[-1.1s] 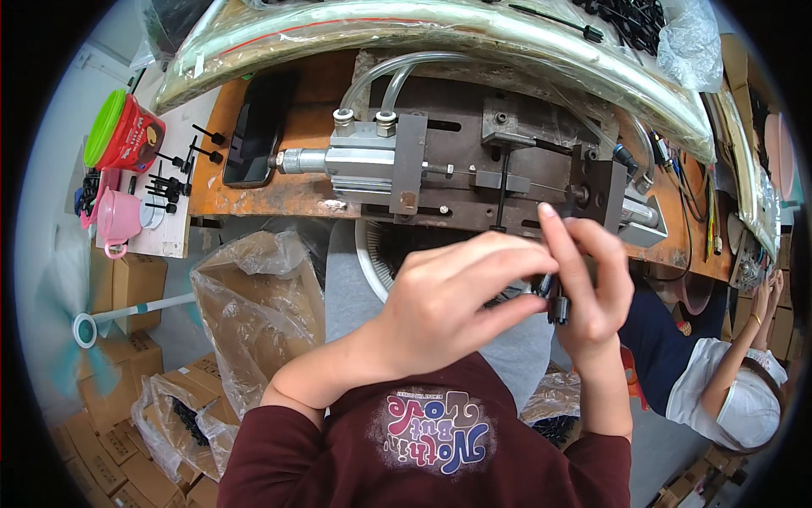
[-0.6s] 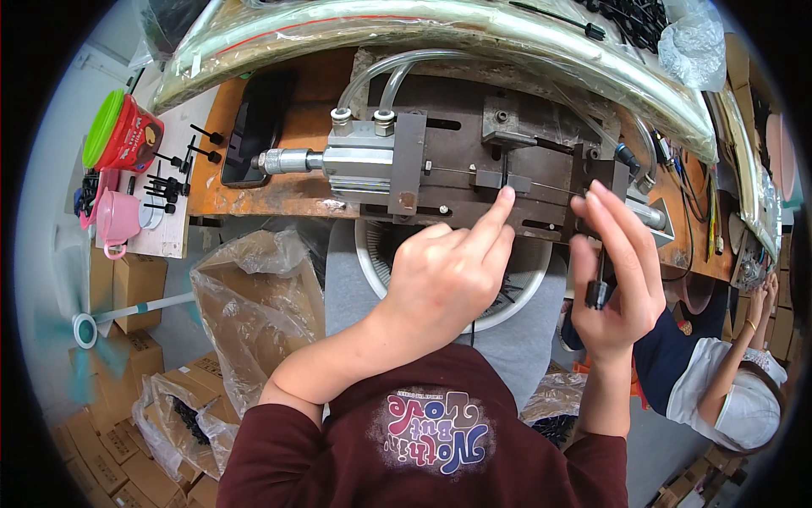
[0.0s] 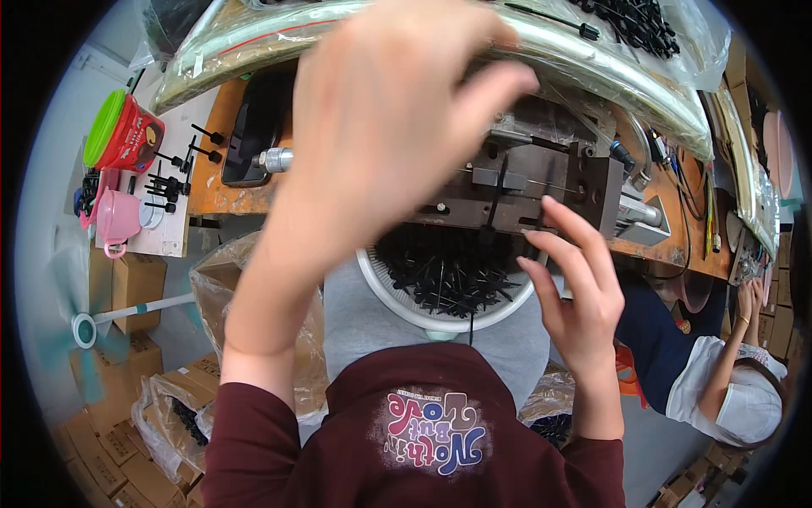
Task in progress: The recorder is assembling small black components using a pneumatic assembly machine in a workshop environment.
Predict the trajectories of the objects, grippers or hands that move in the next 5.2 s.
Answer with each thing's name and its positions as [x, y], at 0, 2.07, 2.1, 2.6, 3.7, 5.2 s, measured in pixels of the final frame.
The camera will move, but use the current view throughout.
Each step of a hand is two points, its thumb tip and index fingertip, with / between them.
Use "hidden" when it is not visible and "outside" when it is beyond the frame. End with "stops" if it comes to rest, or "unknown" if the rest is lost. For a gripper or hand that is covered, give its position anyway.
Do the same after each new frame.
black plastic stem component: hidden [569, 180] [565, 185] [500, 189] hidden hidden
left hand: [494, 75]/[490, 35] [517, 235]/[512, 194] [527, 216]/[518, 171] outside [420, 309]/[439, 287] [490, 251]/[497, 232]
right hand: [530, 259]/[541, 236] [555, 231]/[574, 205] [551, 238]/[568, 213] [490, 245]/[504, 231] outside outside

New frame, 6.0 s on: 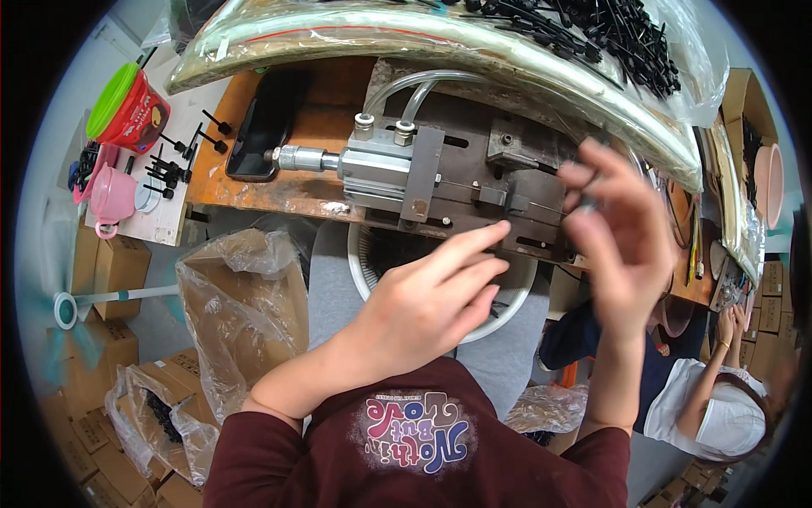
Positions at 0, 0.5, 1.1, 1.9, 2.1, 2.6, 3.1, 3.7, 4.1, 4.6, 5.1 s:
black plastic stem component: [581, 201] [501, 209] [503, 206] hidden hidden hidden hidden hidden hidden hidden hidden
black plastic stem component: hidden [470, 248] [497, 269] [500, 290] [499, 293] [495, 293] [480, 315] [485, 293] [486, 292] [501, 200] [510, 204]
left hand: [481, 293]/[500, 267] [457, 313]/[475, 278] [457, 336]/[476, 313] [458, 358]/[473, 336] [460, 359]/[472, 337] [459, 358]/[468, 332] [455, 362]/[463, 336] [453, 352]/[460, 328] [454, 349]/[461, 325] [490, 283]/[490, 255] [498, 265]/[499, 249]
right hand: [573, 216]/[588, 174] [492, 261]/[499, 242] [529, 242]/[503, 240] [540, 246]/[505, 251] [537, 246]/[503, 252] [524, 261]/[494, 262] [505, 281]/[501, 265] [500, 267]/[498, 253] [504, 258]/[499, 252] [601, 72]/[608, 57] [596, 52]/[585, 22]

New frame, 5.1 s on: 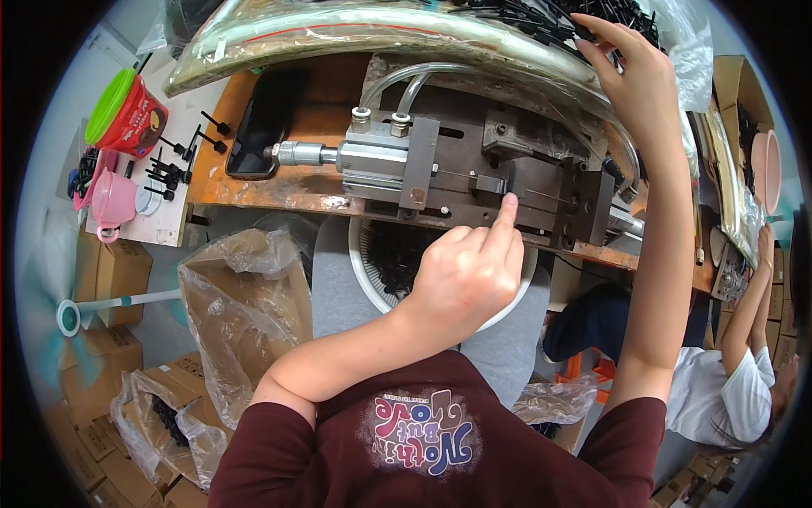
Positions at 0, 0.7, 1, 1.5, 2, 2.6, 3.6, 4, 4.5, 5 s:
black plastic stem component: [577, 30] [600, 114] [523, 206] [500, 197] hidden hidden hidden hidden hidden hidden
black plastic stem component: hidden hidden hidden hidden [504, 163] [501, 186] hidden hidden hidden hidden
black plastic stem component: hidden hidden hidden hidden hidden hidden [513, 197] [502, 185] hidden hidden
black plastic stem component: hidden hidden hidden hidden hidden hidden [548, 200] [587, 204] [547, 213] [497, 197]
left hand: [498, 254]/[499, 237] [491, 254]/[496, 228] [534, 95]/[539, 67] [565, 58]/[523, 35] [480, 246]/[496, 217] [484, 252]/[493, 230] [495, 250]/[515, 219] [486, 250]/[495, 230] [514, 187]/[514, 155] outside
right hand: [586, 41]/[575, 12] [584, 156]/[596, 124] [515, 258]/[522, 238] [494, 251]/[505, 236] [585, 111]/[599, 91] [563, 55]/[570, 38] [556, 214]/[550, 170] [560, 222]/[578, 173] [535, 259]/[546, 234] [493, 249]/[500, 233]

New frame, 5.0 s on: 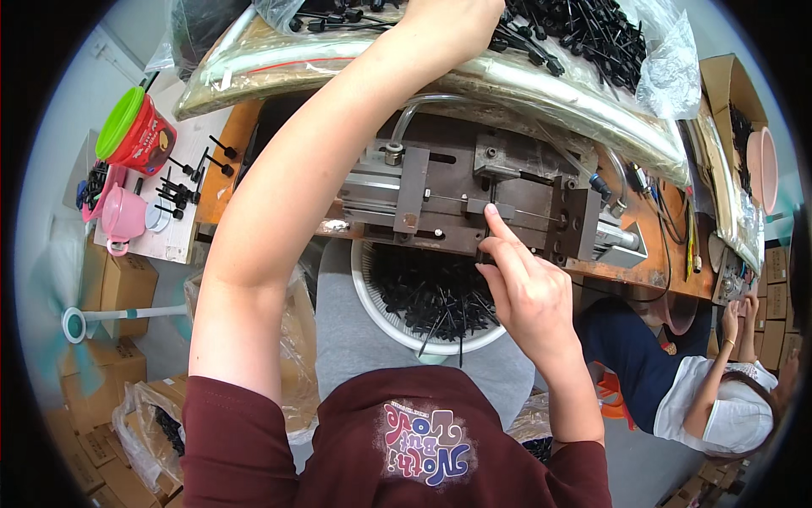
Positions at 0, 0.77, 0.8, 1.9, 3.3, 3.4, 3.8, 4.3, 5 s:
black plastic stem component: hidden [500, 187] [503, 196] [499, 206] hidden hidden hidden hidden hidden
black plastic stem component: hidden hidden hidden hidden [491, 234] [488, 226] [494, 209] [484, 238] hidden
bunch of black stem components: hidden hidden hidden [625, 28] [536, 291] [549, 289] [560, 290] [543, 298] [601, 291]
black plastic stem component: hidden hidden hidden hidden hidden hidden hidden [503, 333] [495, 207]
left hand: [475, 20]/[471, 19] [484, 260]/[499, 227] [485, 269]/[501, 237] [495, 274]/[497, 251] [482, 297]/[500, 264] [480, 286]/[490, 260] [479, 272]/[485, 253] [499, 326]/[516, 288] [480, 273]/[486, 250]
right hand: [487, 268]/[493, 252] [508, 29]/[505, 1] [494, 23]/outside [619, 19]/[610, 18] [515, 290]/[515, 280] [536, 290]/[542, 275] [564, 294]/[567, 277] [526, 296]/[529, 277] [574, 289]/[599, 284]

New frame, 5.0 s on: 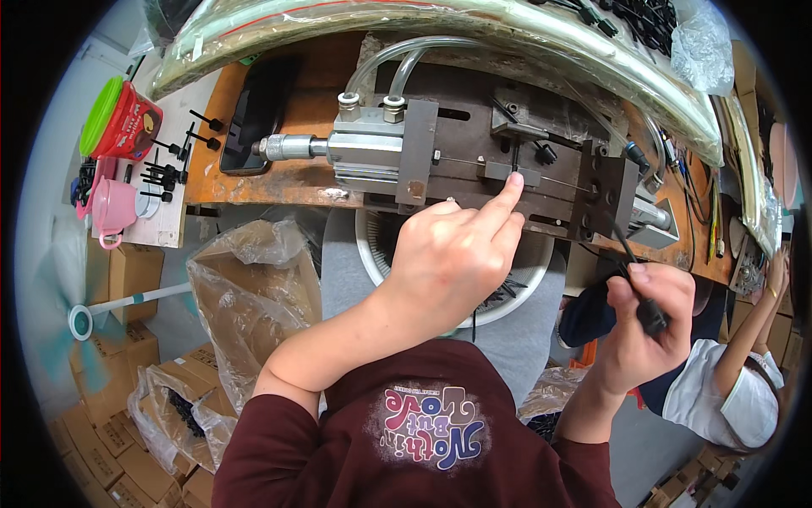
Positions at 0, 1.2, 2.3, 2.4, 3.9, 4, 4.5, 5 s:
black plastic stem component: [528, 136] [528, 136] [528, 136] [528, 136] [512, 169] [518, 169] [513, 168] hidden
bunch of black stem components: [637, 282] [586, 240] [507, 198] [507, 198] hidden hidden hidden hidden
bunch of black stem components: hidden hidden hidden hidden outside outside outside [673, 78]
left hand: [498, 247]/[505, 221] [496, 246]/[504, 222] [474, 360]/[474, 332] [474, 359]/[473, 332] [497, 247]/[505, 226] [498, 246]/[505, 225] [496, 246]/[504, 225] [516, 277]/[511, 173]
right hand: [605, 273]/[635, 272] [554, 275]/[586, 248] [534, 202]/[549, 176] [549, 179]/[563, 155] [564, 13]/outside [567, 15]/outside outside [690, 70]/[676, 44]

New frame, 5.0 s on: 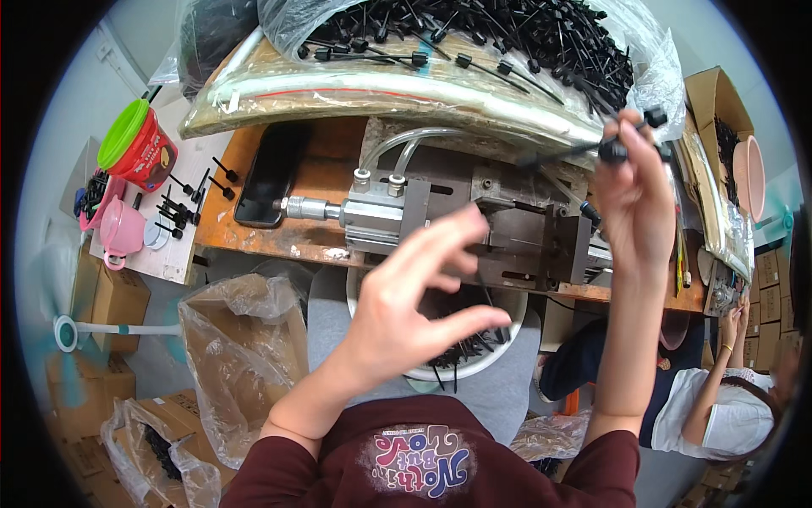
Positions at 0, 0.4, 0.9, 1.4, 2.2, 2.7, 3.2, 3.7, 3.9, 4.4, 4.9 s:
bunch of black stem components: [614, 142] [602, 238] [573, 285] [536, 294] [539, 297] [563, 299] [573, 295] [589, 280] [603, 285] [531, 262] [485, 249]
black plastic stem component: hidden [486, 273] [489, 235] [486, 248] hidden hidden hidden hidden hidden hidden hidden
black plastic stem component: hidden hidden hidden [509, 323] [488, 246] hidden hidden hidden hidden hidden hidden
black plastic stem component: hidden hidden hidden hidden hidden hidden [551, 303] [488, 242] [489, 236] hidden hidden
left hand: [491, 318]/[485, 236] [472, 326]/[486, 297] [474, 298]/[483, 279] [504, 339]/[511, 305] [509, 317]/[509, 286] [484, 310]/[486, 286] [488, 309]/[496, 279] [481, 312]/[486, 289] [474, 299]/[483, 278] [499, 223]/[500, 188] [470, 61]/[481, 52]
right hand: [626, 133]/[618, 112] [599, 233]/[606, 211] [554, 279]/[568, 267] [521, 302]/[528, 270] [527, 306]/[539, 262] [541, 288]/[559, 274] [555, 292]/[561, 288] [633, 272]/[571, 249] [644, 290]/[589, 248] [514, 305]/[530, 286] [478, 294]/[489, 283]

